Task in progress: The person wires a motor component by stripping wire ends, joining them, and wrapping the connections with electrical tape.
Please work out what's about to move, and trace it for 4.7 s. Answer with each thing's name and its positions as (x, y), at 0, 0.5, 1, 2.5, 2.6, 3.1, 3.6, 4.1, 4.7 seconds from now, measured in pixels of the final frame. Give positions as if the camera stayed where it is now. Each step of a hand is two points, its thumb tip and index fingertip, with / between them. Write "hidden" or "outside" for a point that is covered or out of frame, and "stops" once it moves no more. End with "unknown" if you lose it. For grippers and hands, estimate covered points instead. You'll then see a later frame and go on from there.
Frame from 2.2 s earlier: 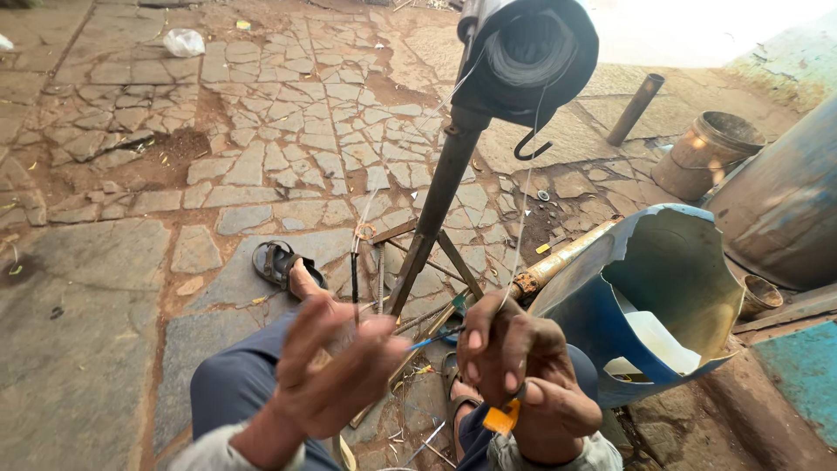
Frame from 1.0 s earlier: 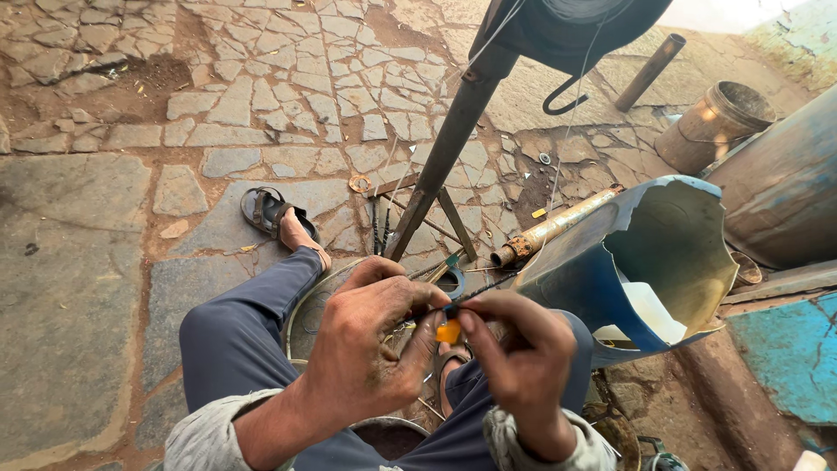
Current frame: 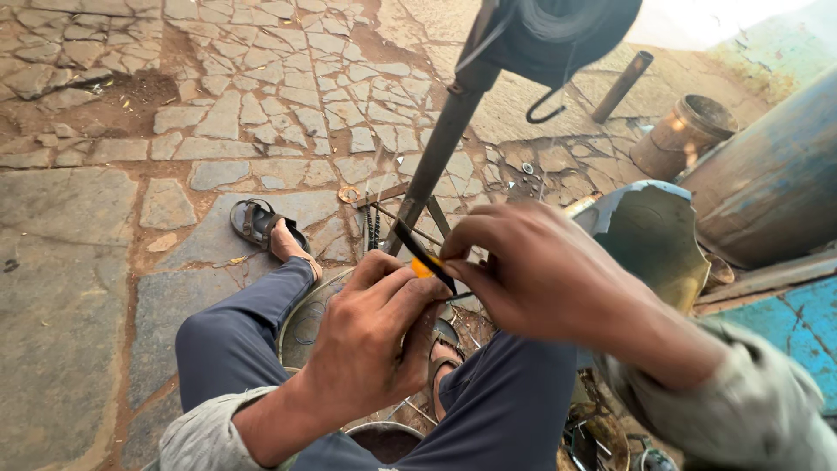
black tape strip with orange backing: (425, 263) (528, 362) (463, 327) (440, 249) (462, 295) (439, 221) (486, 338) (456, 293) (436, 211)
cable with red, yellow and blue wires: (442, 298) (451, 303) (443, 300) (431, 277) (436, 281) (430, 253) (450, 273) (435, 262) (435, 235)
left hand: (438, 308)/(444, 285) (441, 319)/(455, 298) (433, 311)/(451, 291) (412, 281)/(425, 254) (424, 295)/(446, 279) (420, 271)/(437, 244) (442, 288)/(446, 276) (406, 277)/(428, 242) (412, 264)/(428, 230)
right hand: (456, 272)/(451, 254) (486, 343)/(493, 332) (490, 328)/(471, 266) (476, 296)/(442, 240) (469, 258)/(459, 225) (453, 220)/(457, 204) (482, 317)/(478, 295) (469, 254)/(452, 203) (458, 203)/(456, 194)

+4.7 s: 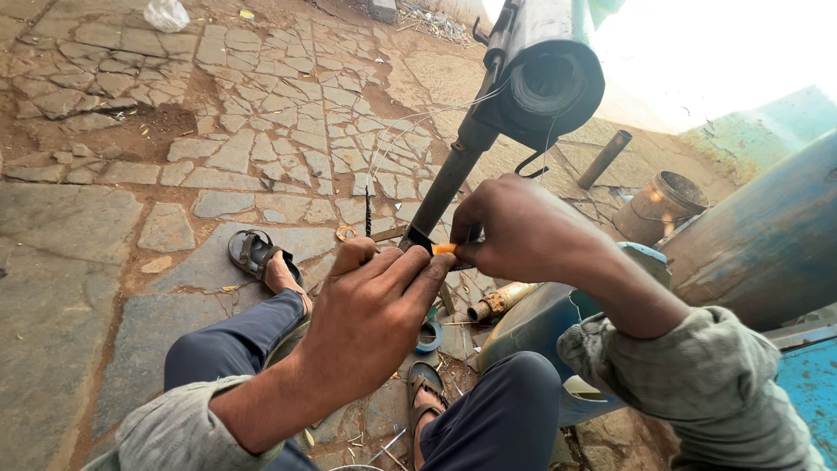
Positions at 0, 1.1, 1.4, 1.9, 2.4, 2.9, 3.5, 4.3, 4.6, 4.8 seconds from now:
black tape strip with orange backing: (441, 249) (487, 325) (488, 218) (494, 328) (448, 244) (472, 214) (547, 333) (515, 245) (468, 255) (502, 315)
cable with red, yellow and blue wires: (442, 268) (456, 290) (451, 277) (469, 290) (458, 272) (464, 265) (489, 277) (471, 271) (466, 268) (478, 273)
left hand: (418, 293)/(435, 263) (453, 313)/(462, 292) (438, 299)/(447, 285) (468, 307)/(469, 289) (436, 277)/(456, 253) (444, 279)/(465, 265) (478, 283)/(484, 276) (457, 281)/(464, 273) (433, 282)/(457, 263) (465, 284)/(486, 270)
right hand: (462, 243)/(460, 234) (469, 287)/(474, 260) (485, 230)/(489, 224) (484, 292)/(491, 271) (472, 255)/(455, 221) (484, 237)/(489, 226) (520, 315)/(529, 294) (501, 234)/(503, 224) (491, 273)/(466, 228) (492, 281)/(482, 256)

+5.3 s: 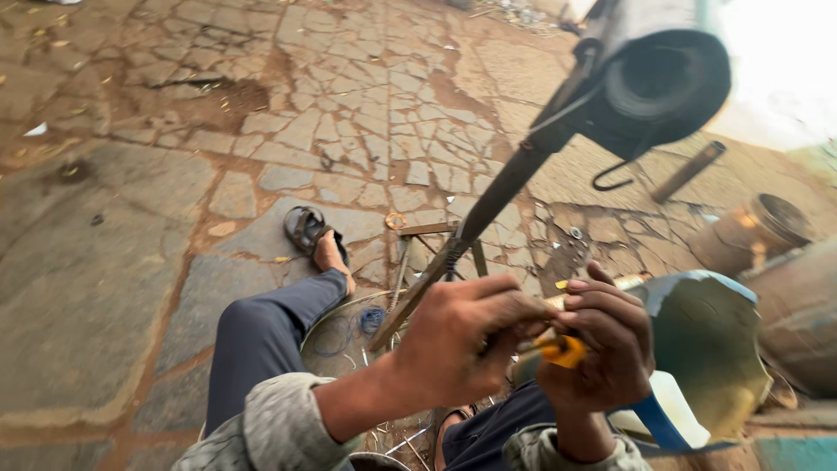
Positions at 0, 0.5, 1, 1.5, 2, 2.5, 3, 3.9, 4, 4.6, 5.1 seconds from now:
black tape strip with orange backing: (562, 351) (698, 294) (479, 384) (453, 351) (507, 382) (476, 339) (465, 350) (467, 328) (465, 328) (493, 350) (427, 312)
cable with red, yellow and blue wires: (549, 318) (475, 334) (432, 288) (432, 288) (432, 288) (450, 317) (418, 316) (424, 309) (423, 309) (403, 317) (423, 311)
left hand: (524, 326)/(552, 306) (484, 371)/(505, 336) (478, 414)/(465, 371) (460, 378)/(456, 360) (430, 312)/(420, 288) (459, 331)/(454, 318) (432, 314)/(443, 279) (448, 321)/(447, 300) (446, 320)/(446, 304) (449, 319)/(456, 309) (455, 312)/(465, 300)
right hand: (552, 328)/(573, 312) (674, 296)/(667, 293) (476, 393)/(488, 375) (467, 378)/(463, 360) (508, 348)/(506, 342) (485, 326)/(486, 321) (473, 352)/(477, 343) (459, 316)/(464, 312) (456, 318)/(464, 315) (474, 341)/(484, 311) (501, 317)/(488, 273)

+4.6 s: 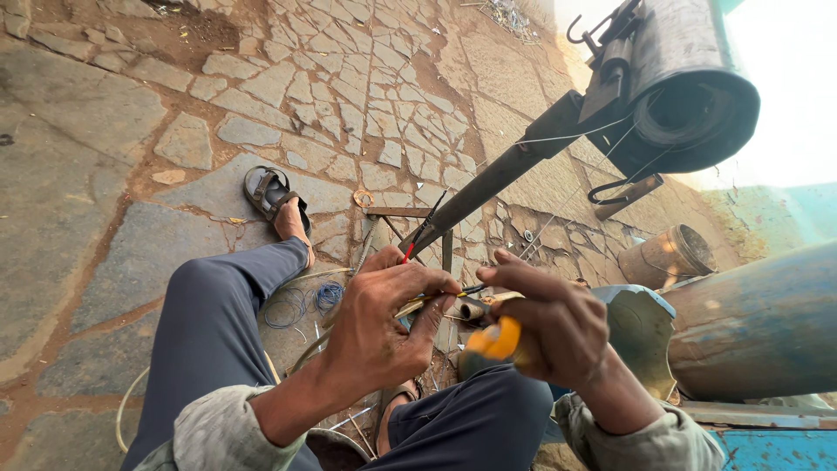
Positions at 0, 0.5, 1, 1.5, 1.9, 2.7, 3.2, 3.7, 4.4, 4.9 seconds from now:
black tape strip with orange backing: (494, 339) (444, 295) (517, 194) (517, 304) (487, 250) (486, 245) (521, 374) (505, 315) (527, 254) (510, 208)
cable with red, yellow and blue wires: (432, 298) (463, 297) (487, 299) (520, 305) (504, 288) (518, 286) (549, 305) (543, 301) (542, 294) (526, 280)
left hand: (448, 302)/(457, 294) (460, 297)/(472, 287) (466, 298)/(490, 284) (495, 311)/(511, 301) (469, 298)/(501, 276) (469, 290)/(504, 267) (508, 299)/(526, 291) (487, 290)/(523, 278) (486, 282)/(520, 261) (475, 279)/(508, 250)
right hand: (475, 328)/(490, 300) (513, 308)/(520, 265) (531, 244)/(540, 240) (518, 305)/(530, 307) (505, 256)/(506, 244) (510, 255)/(509, 245) (544, 340)/(554, 325) (569, 278)/(597, 248) (566, 321)/(570, 242) (521, 241)/(528, 227)

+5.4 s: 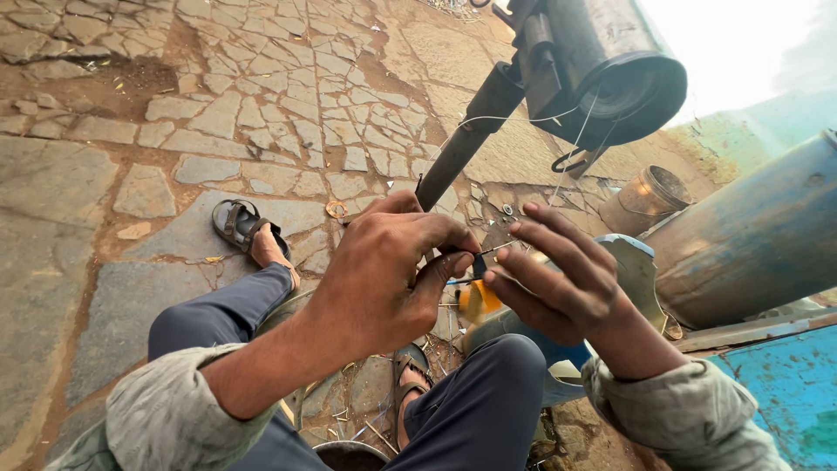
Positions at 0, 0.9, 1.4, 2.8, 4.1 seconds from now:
black tape strip with orange backing: (477, 293) (556, 259) (473, 271) (458, 213) (511, 322)
cable with red, yellow and blue wires: (460, 266) (464, 255) (460, 260) (464, 248) (486, 276)
left hand: (456, 256)/(465, 253) (459, 254)/(470, 252) (448, 267)/(468, 255) (447, 260)/(476, 227) (477, 288)/(495, 274)
right hand: (489, 282)/(485, 271) (550, 226)/(552, 207) (487, 215)/(505, 172) (479, 225)/(480, 212) (503, 298)/(507, 275)

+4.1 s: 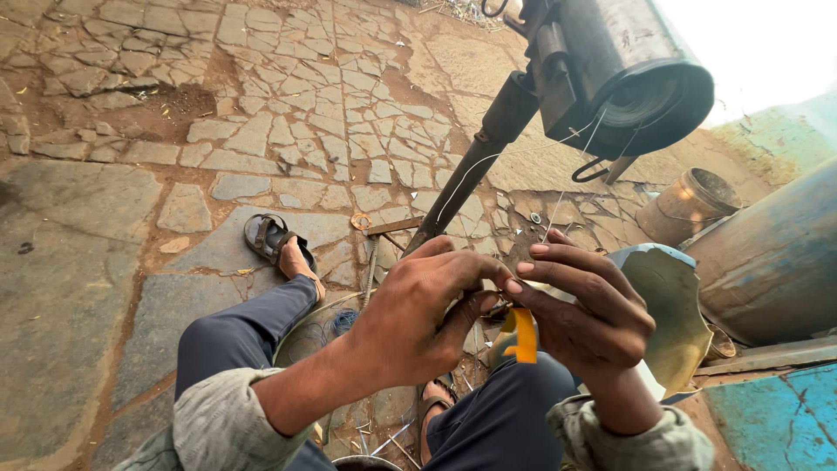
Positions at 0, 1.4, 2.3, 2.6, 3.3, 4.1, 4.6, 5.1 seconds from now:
black tape strip with orange backing: (522, 332) (443, 362) (481, 295) (474, 276) (462, 296) (482, 279) (499, 342) (480, 308)
cable with red, yellow and blue wires: (497, 285) (459, 337) (452, 288) (448, 291) (454, 298) (472, 305) (483, 312) (477, 307)
left hand: (486, 298)/(504, 284) (442, 372)/(437, 360) (456, 286)/(456, 276) (442, 295)/(448, 284) (454, 307)/(452, 295) (468, 312)/(464, 300) (471, 325)/(480, 312) (468, 315)/(480, 296)
right hand: (513, 308)/(517, 285) (448, 376)/(447, 356) (502, 293)/(514, 287) (482, 278)/(481, 263) (476, 297)/(494, 281) (494, 268)/(486, 260) (510, 341)/(501, 333) (504, 301)/(491, 261)

